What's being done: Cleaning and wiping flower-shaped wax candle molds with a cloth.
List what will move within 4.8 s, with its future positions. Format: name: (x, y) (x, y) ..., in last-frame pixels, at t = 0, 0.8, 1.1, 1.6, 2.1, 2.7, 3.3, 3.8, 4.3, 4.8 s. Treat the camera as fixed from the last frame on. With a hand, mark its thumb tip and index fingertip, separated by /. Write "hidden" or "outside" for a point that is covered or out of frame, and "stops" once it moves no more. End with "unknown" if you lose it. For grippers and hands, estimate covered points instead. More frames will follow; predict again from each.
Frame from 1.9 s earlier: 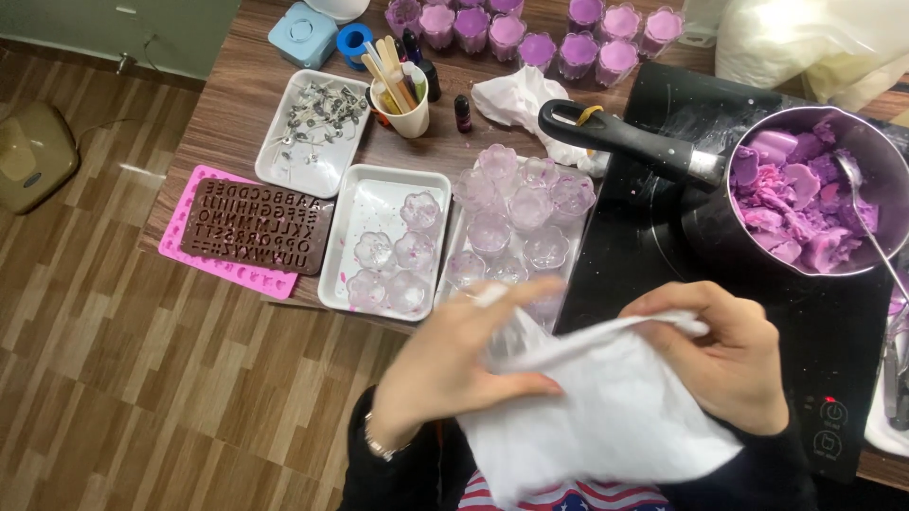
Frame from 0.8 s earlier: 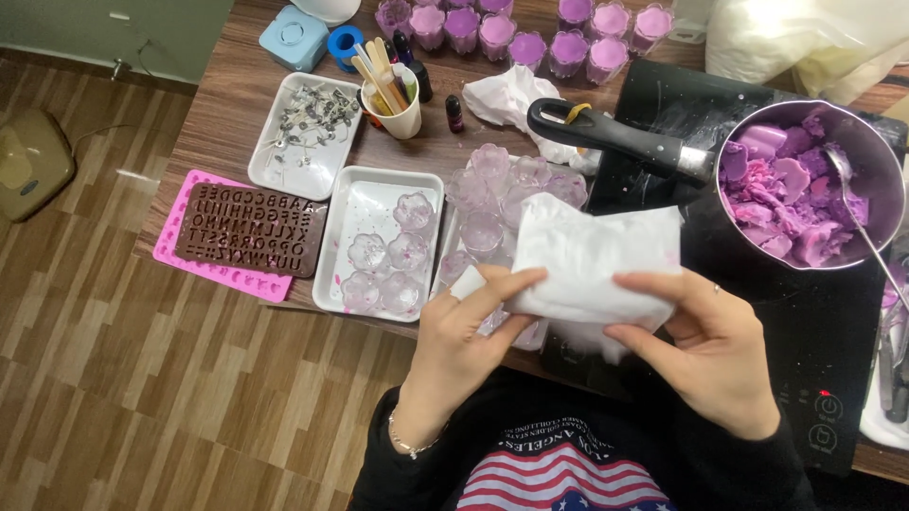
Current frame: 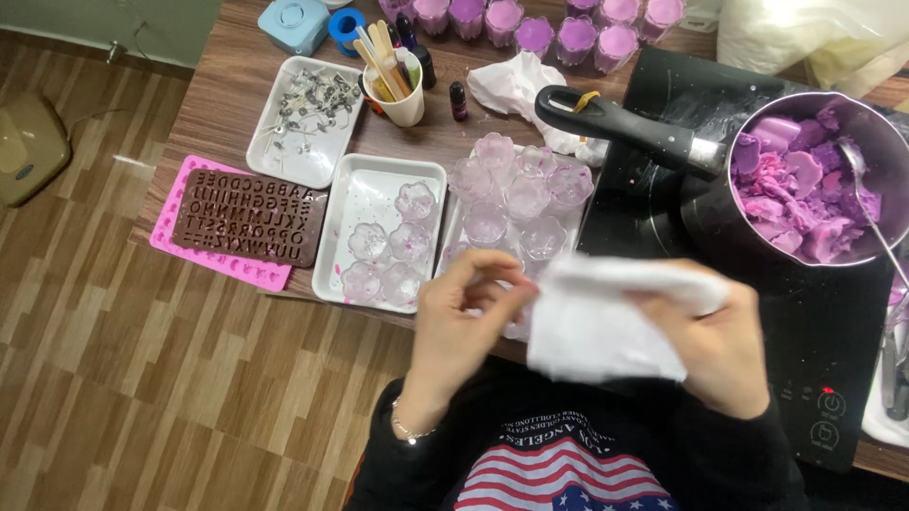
white wiping cloth: (611, 319) (666, 262) (588, 298) (610, 285) (616, 280) (576, 298) (609, 271) (616, 256) (613, 292) (634, 292)
clear flower-shaped mold: hidden (522, 307) (535, 293) (568, 290) (576, 286) (540, 283) (569, 266) (584, 266) (580, 277) (599, 294)
left hand: (531, 296)/(519, 268) (529, 341)/(514, 257) (551, 323)/(511, 227) (587, 330)/(535, 236) (591, 325)/(546, 246) (564, 287)/(515, 209) (582, 298)/(555, 231) (597, 307)/(569, 236) (600, 322)/(575, 246) (607, 333)/(584, 258)
right hand: (642, 298)/(633, 272) (705, 264)/(715, 225) (615, 326)/(604, 268) (640, 334)/(616, 249) (649, 303)/(592, 252) (601, 331)/(583, 259) (615, 315)/(629, 236) (620, 294)/(618, 236) (610, 310)/(611, 245) (654, 279)/(619, 249)

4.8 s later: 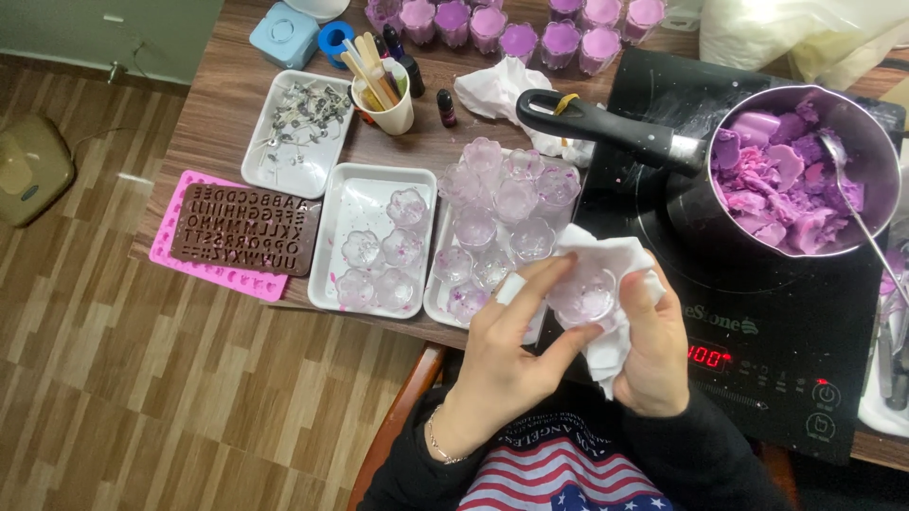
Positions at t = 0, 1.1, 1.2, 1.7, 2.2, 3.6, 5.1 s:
white wiping cloth: (619, 291) (588, 305) (588, 308) (587, 299) (512, 312) (569, 236) (567, 271)
clear flower-shaped mold: (582, 294) (545, 282) (544, 284) (533, 294) (449, 287) (371, 210) (371, 210)
left hand: (591, 332)/(565, 259) (548, 308)/(526, 249) (549, 309)/(528, 250) (545, 319)/(522, 259) (468, 301)/(430, 247) (415, 235)/(378, 191) (544, 276)/(485, 205)
right hand: (638, 277)/(604, 249) (606, 279)/(569, 257) (601, 282)/(564, 262) (601, 280)/(574, 256) (525, 287)/(492, 270) (601, 228)/(585, 191) (572, 296)/(558, 239)

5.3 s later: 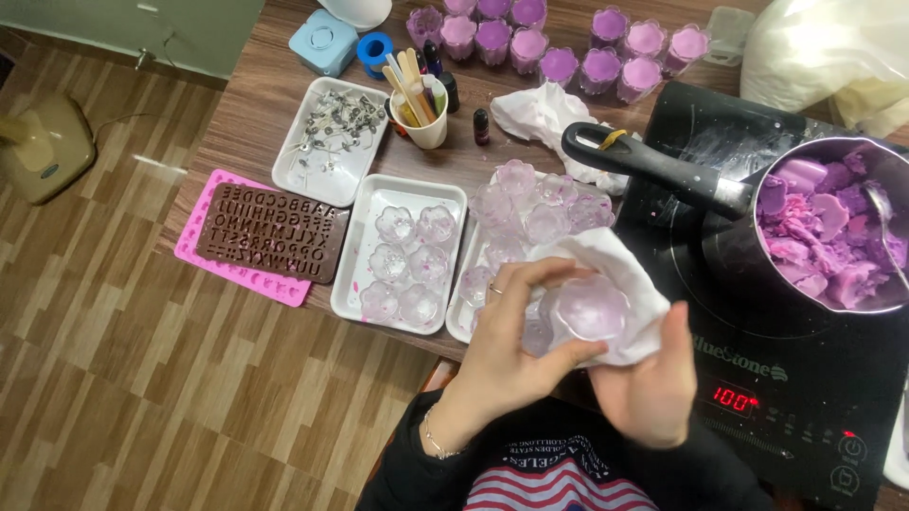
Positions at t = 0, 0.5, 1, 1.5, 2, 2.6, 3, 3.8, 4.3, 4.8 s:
white wiping cloth: (632, 291) (618, 313) (603, 311) (620, 305) (612, 293) (598, 303) (614, 333) (601, 278) (569, 321) (549, 314)
clear flower-shaped mold: (587, 311) (593, 306) (597, 293) (584, 298) (589, 301) (592, 338) (594, 360) (571, 318) (532, 299) (488, 285)
left hand: (597, 345)/(559, 257) (595, 349)/(582, 260) (598, 327)/(555, 246) (598, 339)/(558, 255) (609, 335)/(588, 250) (574, 321)/(565, 255) (589, 360)/(571, 268) (580, 356)/(551, 265) (540, 323)/(518, 257) (503, 315)/(484, 246)
right hand: (684, 302)/(600, 250) (649, 303)/(585, 267) (645, 310)/(604, 263) (632, 321)/(612, 283) (632, 321)/(628, 260) (603, 339)/(614, 286) (635, 351)/(605, 337) (624, 305)/(582, 271) (585, 294)/(543, 280) (574, 290)/(536, 278)

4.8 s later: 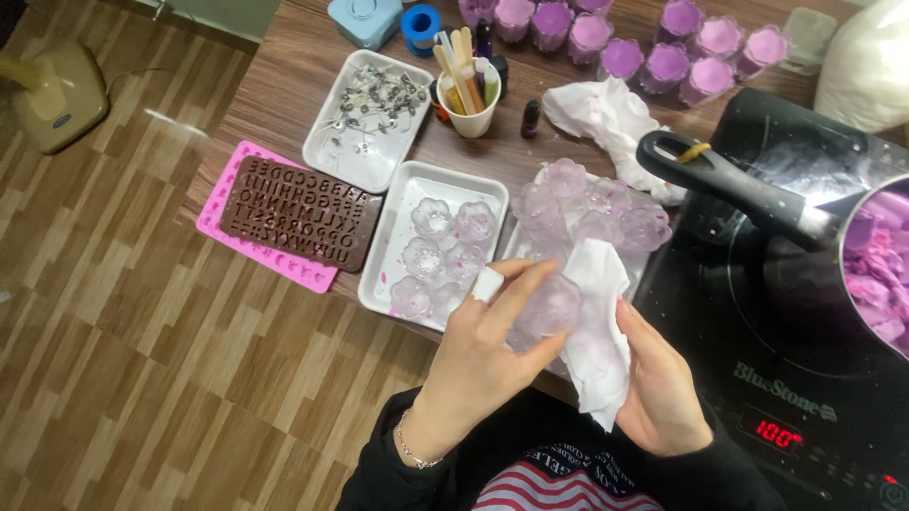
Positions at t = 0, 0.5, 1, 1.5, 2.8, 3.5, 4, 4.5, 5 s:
white wiping cloth: (596, 329) (584, 295) (560, 248) (575, 234) (569, 240) (579, 240) stops
clear flower-shaped mold: (550, 305) (459, 202) (455, 162) (457, 176) (448, 174) stops
left hand: (561, 336)/(549, 263) (473, 224)/(449, 170) (473, 181)/(441, 136) (473, 192)/(448, 155) (456, 226)/(438, 160) (448, 253)/(413, 175) (463, 264)/(432, 179) (470, 246)/(438, 188) (474, 251)/(447, 222)
right hand: (627, 307)/(583, 289) (620, 275)/(580, 255) (597, 229)/(562, 217) (611, 212)/(576, 198) (604, 221)/(569, 198) (615, 221)/(581, 199) (610, 220)/(574, 198) (619, 218)/(584, 196) (618, 220)/(585, 196)

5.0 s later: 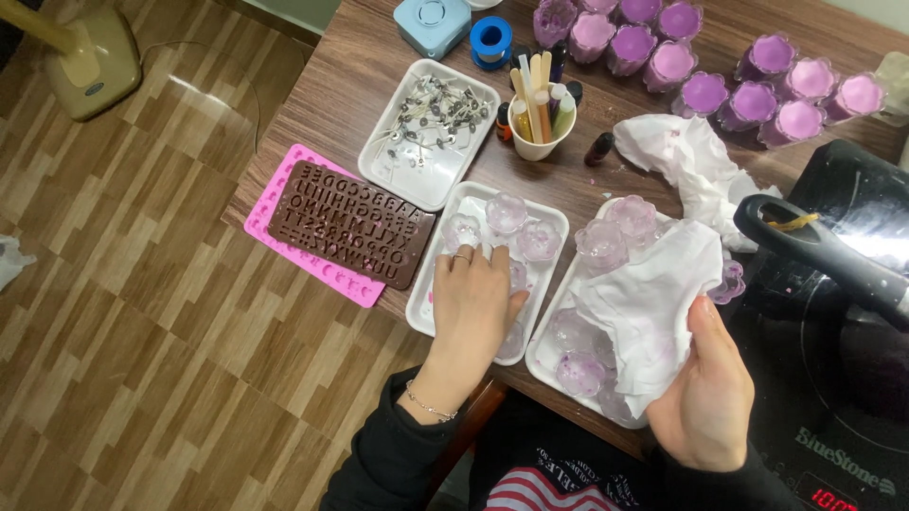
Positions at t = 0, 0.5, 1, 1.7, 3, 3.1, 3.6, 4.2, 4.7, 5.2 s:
white wiping cloth: (650, 309) (607, 299) (588, 290) (647, 292) (752, 387) (755, 391) (769, 414) (780, 415) (801, 422) (835, 445)
clear flower-shaped mold: (506, 214) (504, 215) (483, 212) (460, 199) (514, 250) stops
clear flower-shaped mold: (602, 243) (602, 243) (602, 243) (602, 243) (602, 243) (602, 243) (601, 251) (608, 258) (760, 413) (787, 424)
left hand: (525, 297)/(500, 265) (517, 264)/(504, 226) (522, 265)/(502, 231) (516, 303)/(514, 226) (572, 404)/(611, 357) (575, 406)/(608, 360) (619, 268)/(592, 207) (624, 288)/(615, 216) (791, 484)/(768, 356) (816, 486)/(764, 361)
right hand: (702, 300)/(660, 260) (649, 286)/(615, 254) (627, 281)/(595, 255) (695, 282)/(661, 242) (820, 395)/(770, 337) (826, 402)/(775, 342) (846, 430)/(791, 367) (857, 429)/(806, 365) (841, 462)/(798, 374) (873, 492)/(839, 388)

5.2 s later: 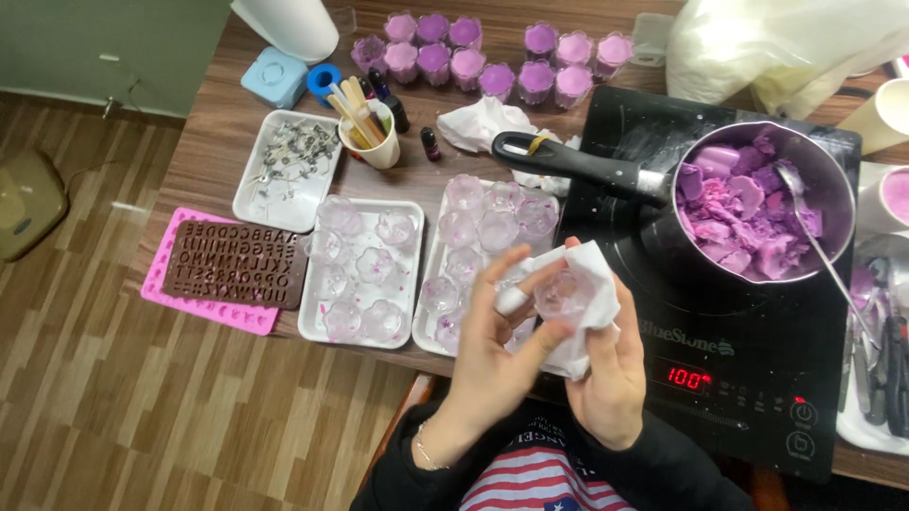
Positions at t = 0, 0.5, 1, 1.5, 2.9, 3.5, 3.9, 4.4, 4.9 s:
white wiping cloth: (591, 298) (601, 307) (602, 326) (604, 333) (625, 311) (595, 320) (590, 329) (620, 304) (568, 341)
clear flower-shaped mold: (562, 295) (583, 309) (578, 308) (578, 326) (602, 331) (561, 318) (557, 318) (610, 351) (527, 316)
left hand: (571, 328)/(525, 249) (574, 330)/(566, 284) (569, 337)/(552, 283) (562, 331)/(564, 299) (611, 368)/(564, 286) (568, 336)/(547, 282) (560, 337)/(543, 281) (608, 387)/(591, 319) (536, 337)/(515, 279)
right hand: (608, 319)/(594, 258) (634, 322)/(607, 263) (624, 352)/(615, 274) (613, 353)/(621, 281) (648, 302)/(587, 279) (606, 310)/(577, 297) (600, 312)/(567, 294) (644, 295)/(578, 269) (573, 315)/(541, 303)

